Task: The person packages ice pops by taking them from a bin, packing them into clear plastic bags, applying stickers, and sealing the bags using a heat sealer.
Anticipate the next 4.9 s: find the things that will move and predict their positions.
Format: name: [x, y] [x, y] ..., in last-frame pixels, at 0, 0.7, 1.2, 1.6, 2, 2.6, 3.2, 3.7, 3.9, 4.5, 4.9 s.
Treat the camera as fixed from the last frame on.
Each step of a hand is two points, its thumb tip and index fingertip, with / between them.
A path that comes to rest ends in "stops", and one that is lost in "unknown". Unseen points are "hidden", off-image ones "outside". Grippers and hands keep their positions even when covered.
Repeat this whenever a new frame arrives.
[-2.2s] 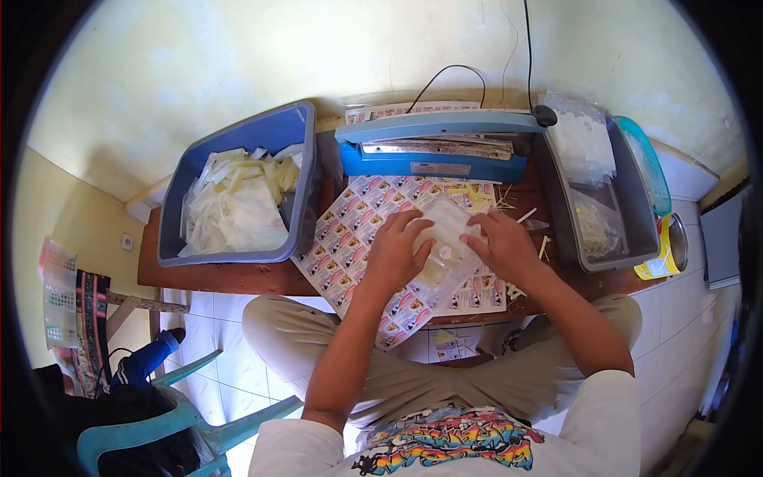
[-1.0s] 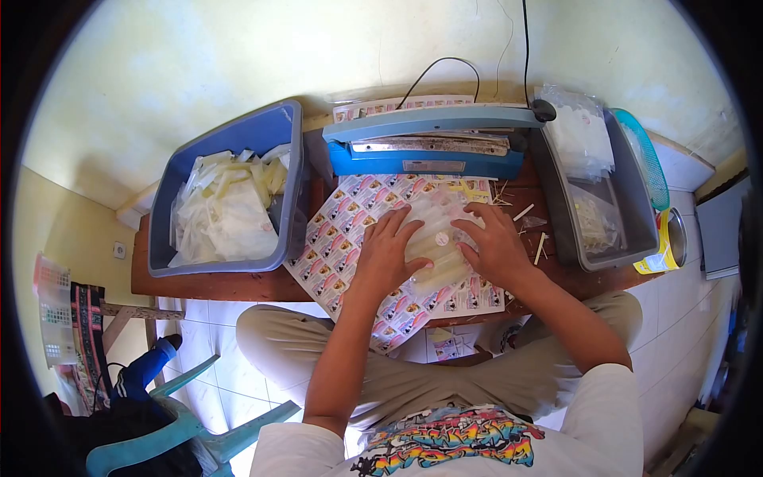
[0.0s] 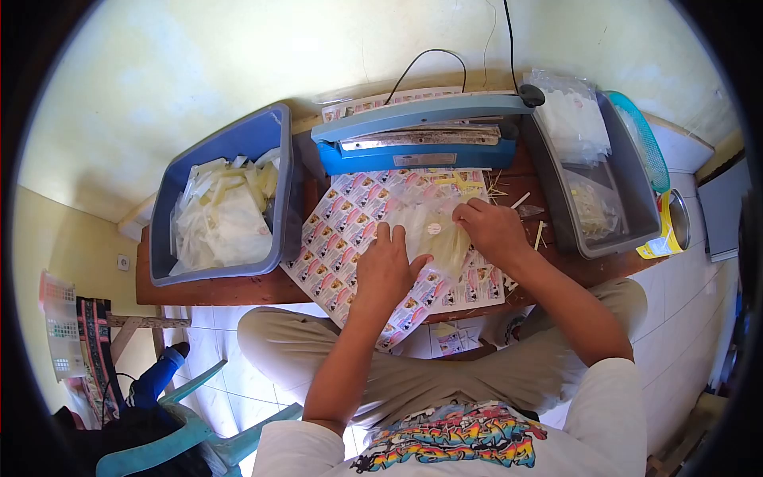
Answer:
clear bag filled with pale yellow ice pops: [434, 236] [428, 231] [432, 228] [433, 230] [436, 229] [555, 196] [600, 199] [594, 206] stops
left hand: [427, 259]/[399, 239] [419, 237]/[416, 205] [409, 235]/[388, 204] [406, 234]/[403, 220] [406, 226]/[405, 222] [531, 183]/[530, 177] [601, 189]/[597, 186] [589, 195]/[586, 191] [585, 206]/[583, 193] [574, 215]/[574, 195] [578, 192]/[578, 191]
right hand: [461, 221]/[461, 220] [437, 250]/[439, 203] [453, 243]/[457, 202] [456, 234]/[456, 211] [461, 223]/[464, 217] [586, 186]/[588, 183] [621, 189]/[622, 191] [610, 198]/[613, 191] [602, 203]/[608, 191] [595, 211]/[603, 193] [602, 203]/[606, 202]

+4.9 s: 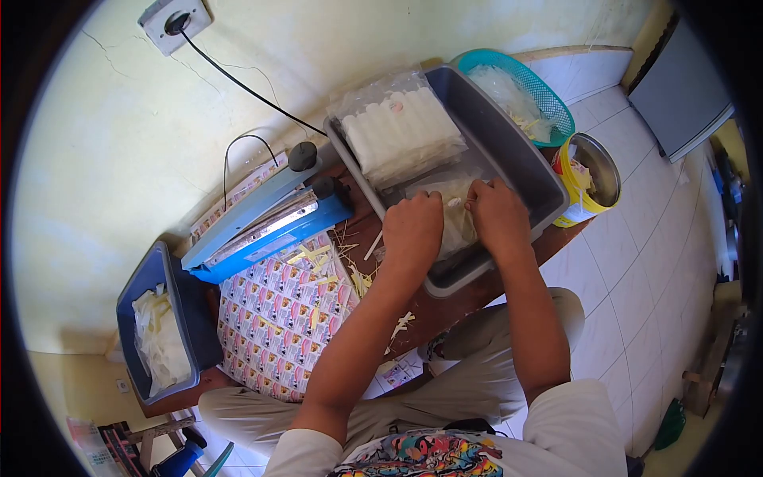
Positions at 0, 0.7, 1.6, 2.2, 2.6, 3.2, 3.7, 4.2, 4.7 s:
clear bag filled with pale yellow ice pops: [455, 213] [450, 212] [439, 223] stops
stack of empty clear plastic bags: [167, 352] [167, 352] [167, 352] [167, 352] [167, 352] [185, 351] [146, 339] [136, 334] [138, 330]
left hand: [426, 213]/[428, 209] [426, 216]/[427, 206] [240, 311]/[226, 298] [163, 344]/[158, 338] [160, 352]/[153, 344] [175, 356]/[169, 351] [150, 344]/[141, 338] [133, 343]/[135, 332] [139, 337]/[135, 336]
right hand: [468, 205]/[476, 200] [466, 204]/[470, 186] [281, 308]/[269, 285] [183, 344]/[170, 330] [165, 343]/[150, 331] [193, 368]/[179, 332] [155, 353]/[144, 326] [130, 346]/[133, 322] [138, 329]/[145, 325]

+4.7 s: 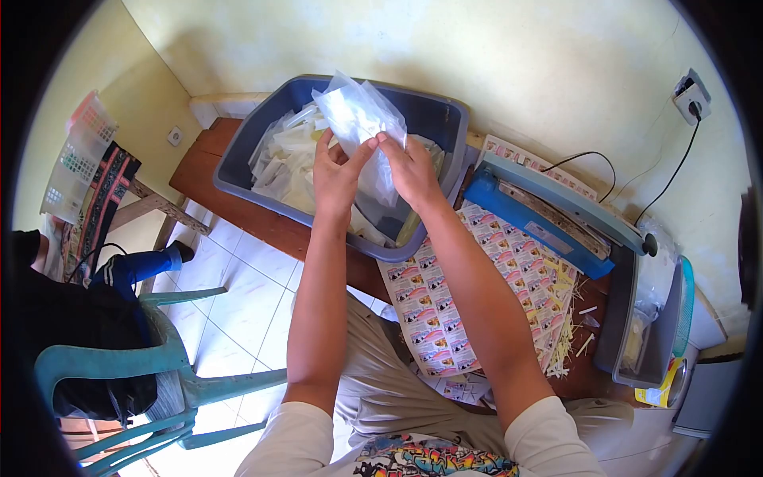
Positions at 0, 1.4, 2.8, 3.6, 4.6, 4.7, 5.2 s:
stack of empty clear plastic bags: [366, 131] [370, 126] [521, 285] [528, 294] [528, 280] stops
left hand: [372, 139]/[337, 128] [361, 139]/[333, 121] [498, 282]/[500, 249] [495, 288]/[511, 272] [414, 187]/[418, 169] [367, 171]/[368, 154] [300, 192]/[286, 175]
right hand: [381, 133]/[376, 138] [404, 121]/[397, 122] [549, 299]/[556, 286] [548, 304]/[566, 281] [475, 222]/[484, 192] [426, 192]/[431, 161] [323, 220]/[314, 194]

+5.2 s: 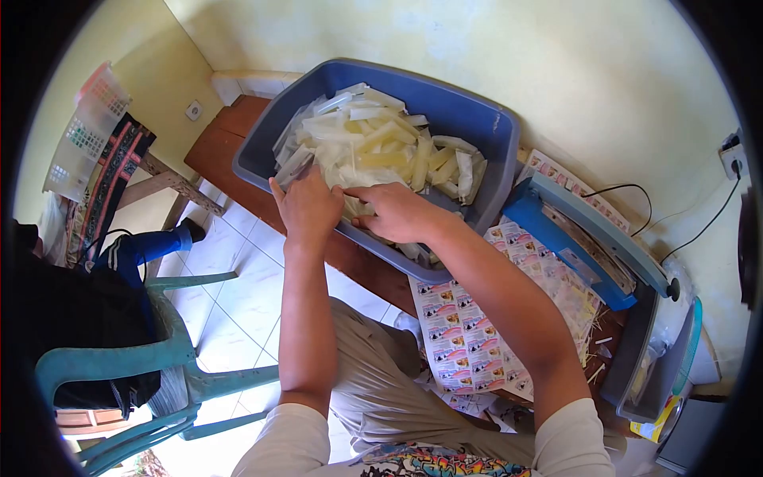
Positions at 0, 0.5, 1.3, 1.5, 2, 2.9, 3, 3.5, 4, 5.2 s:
single clear plastic bag with round sticker: hidden [367, 192] [473, 180] [532, 219] [553, 313] [553, 331] [560, 327] [570, 316] [575, 321] [565, 328]
left hand: [331, 190]/[316, 169] [356, 173]/[345, 158] [460, 177]/[454, 163] [526, 205]/[524, 187] [546, 289]/[543, 277] [578, 309]/[594, 299] [583, 309]/[601, 294] [554, 361]/[565, 340] [562, 347]/[570, 346] [554, 344]/[571, 340]
right hand: [356, 225]/[347, 194] [385, 195]/[378, 184] [544, 170]/[527, 156] [593, 246]/[598, 189] [595, 314]/[607, 292] [583, 336]/[597, 316] [584, 334]/[596, 318] [569, 340]/[578, 326] [585, 346]/[617, 330] [572, 351]/[574, 342]

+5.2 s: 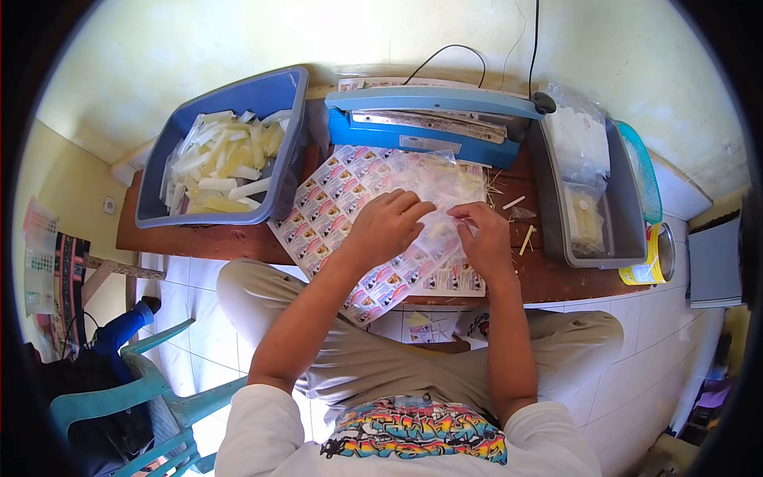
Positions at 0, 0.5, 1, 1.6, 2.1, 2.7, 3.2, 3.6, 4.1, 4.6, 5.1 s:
single clear plastic bag with round sticker: [439, 205] [436, 209] [409, 210] [409, 210] [409, 210] [409, 210] [409, 210] [409, 210] [428, 209] stops
white ice pop: [250, 188] [250, 188] [250, 188] [250, 188] [246, 194] [219, 166] [300, 149] [418, 213] [465, 231] [451, 242] [453, 237]
left hand: [420, 223]/[433, 208] [407, 229]/[413, 209] [336, 171]/[347, 150] [210, 176]/[221, 164] [222, 195]/[228, 189] [210, 164]/[215, 151] [284, 157]/[283, 140] [399, 226]/[401, 202] [418, 247]/[421, 233] [415, 229]/[418, 224] [420, 230]/[420, 225]
right hand: [458, 223]/[452, 212] [467, 233]/[461, 211] [414, 204]/[415, 180] [240, 168]/[235, 154] [260, 198]/[252, 186] [232, 169]/[229, 153] [305, 160]/[298, 137] [428, 219]/[430, 203] [469, 240]/[473, 226] [463, 249]/[465, 236] [464, 244]/[469, 232]

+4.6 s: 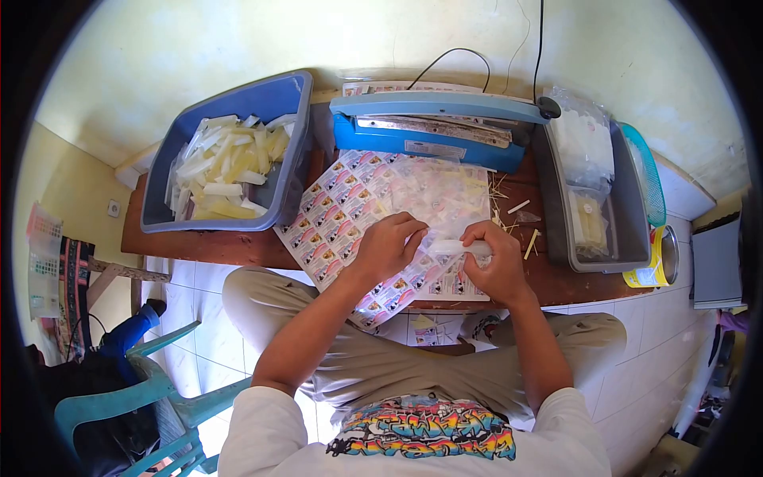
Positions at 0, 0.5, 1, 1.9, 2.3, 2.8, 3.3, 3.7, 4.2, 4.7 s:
white ice pop: [457, 248] [459, 243] [460, 238] [446, 223] [445, 208] stops
left hand: [421, 235]/[423, 229] [425, 236]/[425, 230] [429, 233]/[430, 228] [413, 245]/[432, 230] [414, 243]/[432, 229] [408, 234]/[423, 221] [407, 231]/[419, 209] [236, 159]/[238, 145] [201, 194]/[204, 177] [212, 197]/[213, 180]
right hand: [469, 255]/[470, 242] [469, 250]/[474, 238] [464, 246]/[469, 234] [456, 250]/[460, 221] [457, 233]/[462, 204] [472, 228]/[475, 202] [468, 238]/[473, 200] [297, 168]/[289, 142] [228, 190]/[229, 174] [227, 197]/[229, 181]

